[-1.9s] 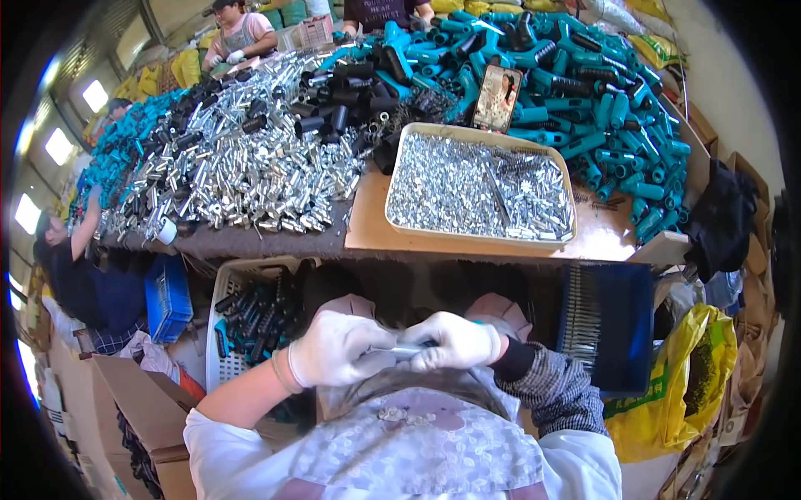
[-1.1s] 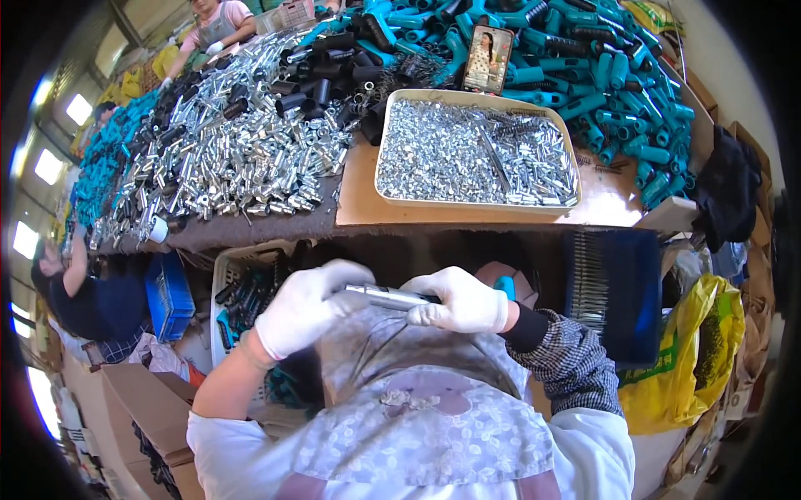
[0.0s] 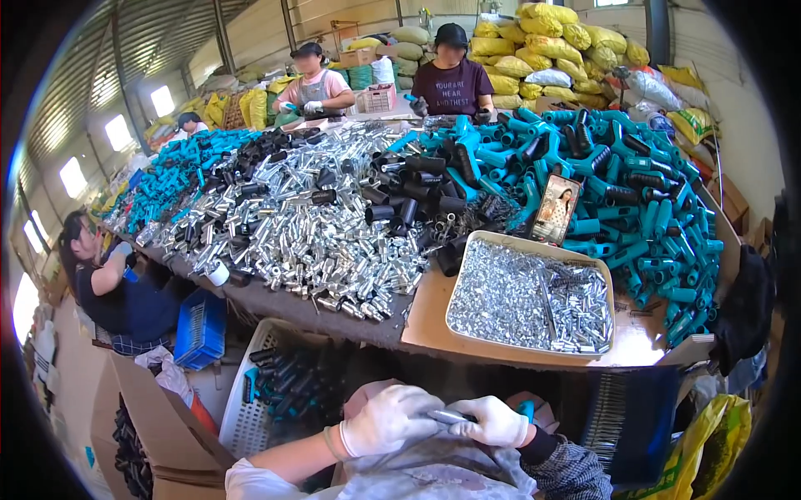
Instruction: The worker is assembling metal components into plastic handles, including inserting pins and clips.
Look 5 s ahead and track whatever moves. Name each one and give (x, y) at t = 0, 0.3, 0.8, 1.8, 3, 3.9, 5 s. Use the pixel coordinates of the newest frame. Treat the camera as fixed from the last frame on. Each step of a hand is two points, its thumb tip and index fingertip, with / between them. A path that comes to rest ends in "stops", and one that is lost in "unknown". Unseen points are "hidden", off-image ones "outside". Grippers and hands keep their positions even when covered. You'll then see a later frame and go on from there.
teal and black handle with metal shaft: (482, 420) (485, 421) (472, 419) (458, 417) hidden hidden hidden
left hand: (433, 422)/(439, 412) (428, 424)/(440, 413) (426, 445)/(439, 413) (458, 422)/(458, 411) (455, 419)/(449, 413) (453, 413)/(445, 409) (295, 440)/(274, 426)
right hand: (449, 431)/(444, 413) (453, 432)/(447, 418) (578, 352)/(564, 366) (441, 365)/(437, 366) (440, 388)/(438, 380) (445, 385)/(446, 383) outside

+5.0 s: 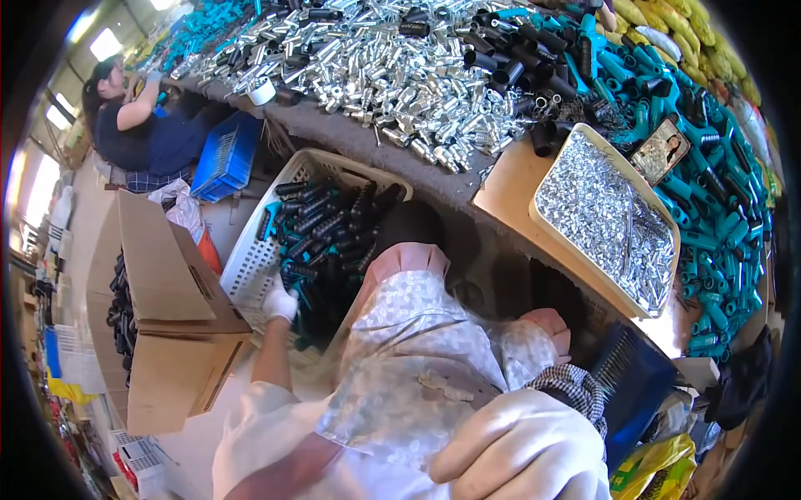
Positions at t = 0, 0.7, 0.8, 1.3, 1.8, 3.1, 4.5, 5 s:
shiny metal sleeve: hidden hidden hidden hidden hidden hidden (469, 185) (504, 240)
tangled bunch of dark springs: hidden hidden hidden hidden (574, 119) (550, 105) (493, 223) (539, 274)
left hand: (295, 291)/(276, 272) (287, 282)/(280, 281) (270, 275)/(270, 277) (287, 264)/(283, 259) (423, 189)/(431, 170) (535, 105)/(527, 107) (458, 211)/(467, 176) (504, 261)/(510, 231)

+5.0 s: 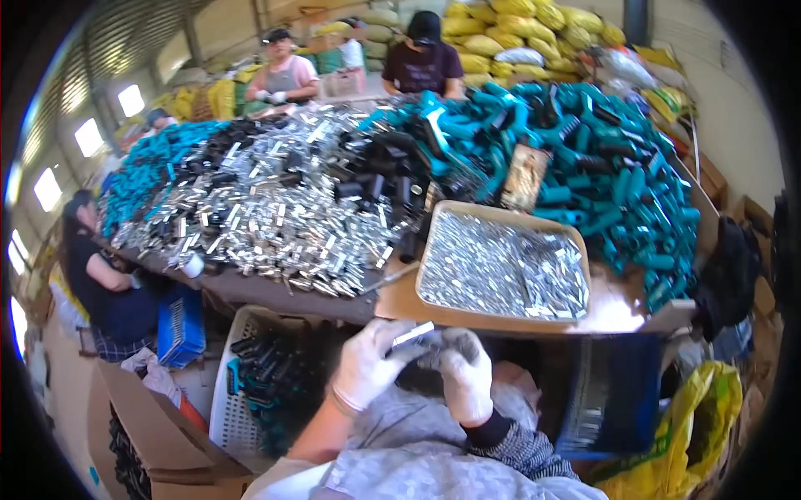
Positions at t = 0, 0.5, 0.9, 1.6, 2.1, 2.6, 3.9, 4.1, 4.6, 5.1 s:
shiny metal sleeve: (412, 334) (457, 276) stops
tangled bunch of dark springs: (432, 350) (477, 347) (458, 359) (444, 383) (450, 375) (446, 377) (448, 376) (436, 355) (470, 232) hidden
left hand: (421, 348)/(415, 325) (448, 292)/(447, 271) (447, 376)/(452, 352) (431, 378)/(442, 361) (425, 371)/(443, 360) (440, 379)/(448, 361) (428, 376)/(440, 383) (427, 336)/(436, 337) (460, 233)/(456, 245) (450, 225)/(446, 208)
right hand: (452, 353)/(449, 334) (482, 354)/(477, 339) (463, 356)/(457, 346) (455, 382)/(449, 368) (467, 379)/(470, 363) (451, 386)/(455, 368) (457, 383)/(457, 363) (482, 364)/(471, 352) (480, 367)/(463, 359) (475, 368)/(458, 361)

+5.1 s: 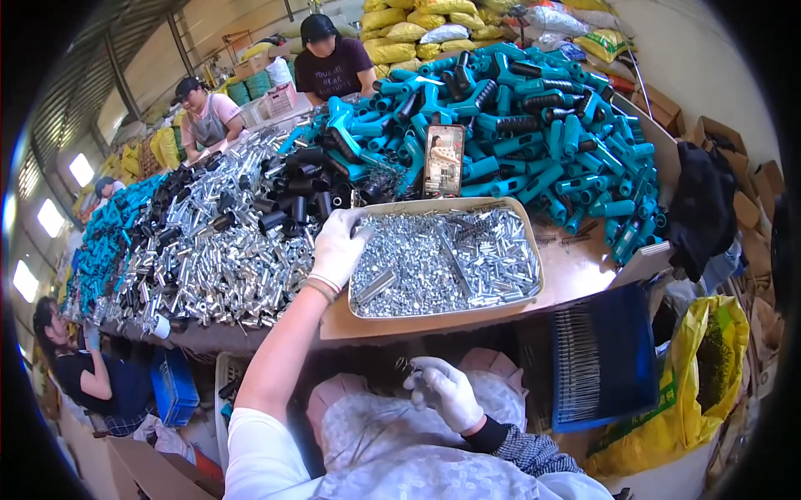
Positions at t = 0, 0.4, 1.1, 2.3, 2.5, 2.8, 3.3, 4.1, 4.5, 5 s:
shiny metal sleeve: (376, 286) (376, 286) (376, 286) (409, 326) (415, 334) (399, 394) (367, 399) (393, 420) (377, 401) (384, 410)
slotted metal tube with rod: (334, 294) (337, 291) (351, 376) (331, 389) (341, 382) (373, 398) hidden hidden (401, 392) (406, 405)
single dark coil spring: (404, 365) (402, 370) (388, 373) hidden hidden hidden hidden hidden (421, 383) (424, 399)
left hand: (368, 230)/(361, 213) (326, 292)/(326, 281) (325, 379)/(332, 375) (293, 389)/(298, 375) (300, 383)/(304, 369) (356, 394)/(357, 375) (363, 404)/(353, 381) (402, 431)/(405, 406) (392, 410)/(391, 391) (396, 418)/(396, 402)
right hand: (429, 370)/(414, 364) (418, 387)/(411, 368) (408, 382)/(397, 370) (383, 286)/(367, 272) (424, 336)/(419, 311) (413, 398)/(408, 385) (408, 404)/(396, 401) (400, 428)/(398, 395) (420, 400)/(409, 371) (421, 405)/(411, 393)

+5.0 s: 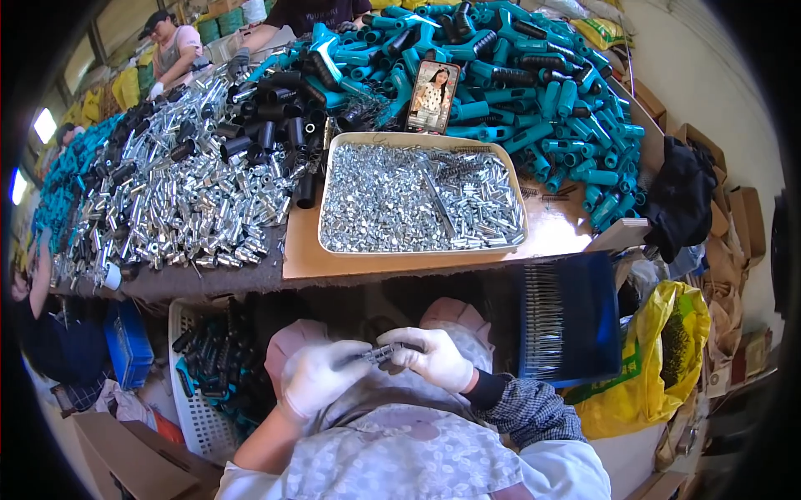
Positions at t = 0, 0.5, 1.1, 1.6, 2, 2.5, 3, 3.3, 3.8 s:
shiny metal sleeve: (354, 360) (360, 356) (361, 357) (389, 356) (366, 354) (373, 357) (379, 356) (366, 357) (369, 347)
slotted metal tube with rod: (378, 355) (385, 347) (388, 349) (410, 348) (386, 343) (390, 348) (400, 347) (389, 346) (386, 332)
single dark coil spring: (396, 349) (399, 342) (405, 344) (423, 343) (419, 343) (415, 342) (410, 342) (402, 340) (395, 322)
left hand: (367, 369)/(365, 351) (371, 368)/(369, 344) (371, 369)/(371, 343) (390, 367)/(390, 348) (368, 359)/(370, 340) (370, 363)/(374, 346) (380, 366)/(379, 348) (375, 368)/(373, 347) (376, 363)/(370, 336)
right hand: (393, 355)/(381, 341) (407, 336)/(390, 333) (410, 346)/(395, 338) (469, 331)/(459, 314) (566, 321)/(565, 317) (540, 356)/(538, 354) (534, 365)/(532, 368) (533, 362)/(535, 364) (492, 320)/(493, 318)

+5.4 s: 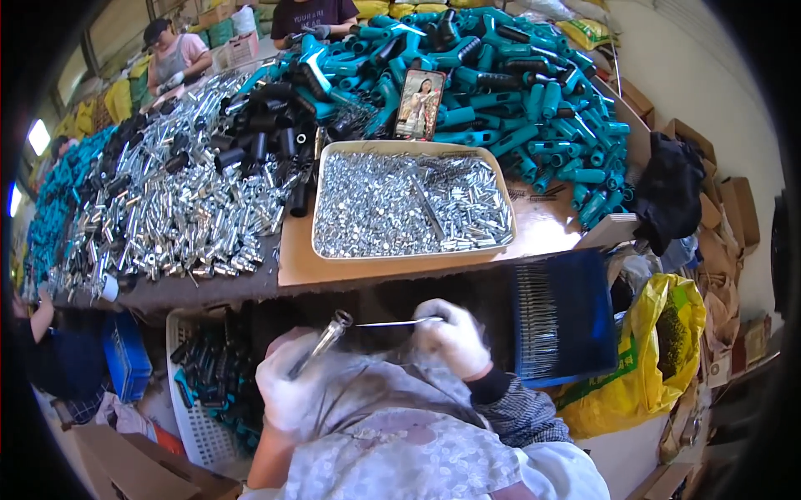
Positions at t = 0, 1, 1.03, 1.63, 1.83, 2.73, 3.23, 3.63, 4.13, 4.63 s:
shiny metal sleeve: (317, 349) (352, 374) (354, 373) (352, 370) (351, 368) (340, 357) (344, 360) (344, 361) (354, 357) (352, 354)
slotted metal tube with rod: (334, 329) (378, 361) (380, 360) (377, 358) (376, 356) (367, 339) (366, 349) (367, 352) (371, 345) (372, 345)
single dark coil spring: (342, 319) (393, 352) (395, 351) (392, 349) (391, 347) (383, 329) (379, 340) stops
long thin metal pin: (396, 322) (417, 341) (416, 341) (411, 341) (408, 340) (391, 319) (387, 334) stops
left hand: (324, 366)/(320, 338) (359, 384)/(355, 364) (362, 385)/(357, 364) (359, 381)/(355, 360) (359, 379)/(354, 359) (352, 368)/(348, 344) (356, 367)/(352, 347) (353, 370)/(357, 349) (358, 367)/(356, 341) (352, 371)/(362, 349)
right hand: (420, 326)/(415, 324) (427, 342)/(424, 334) (422, 347)/(417, 339) (412, 348)/(409, 340) (410, 347)/(407, 338) (411, 337)/(402, 309) (396, 366)/(390, 336) (398, 368)/(383, 341) (402, 320)/(372, 312) (399, 325)/(370, 319)

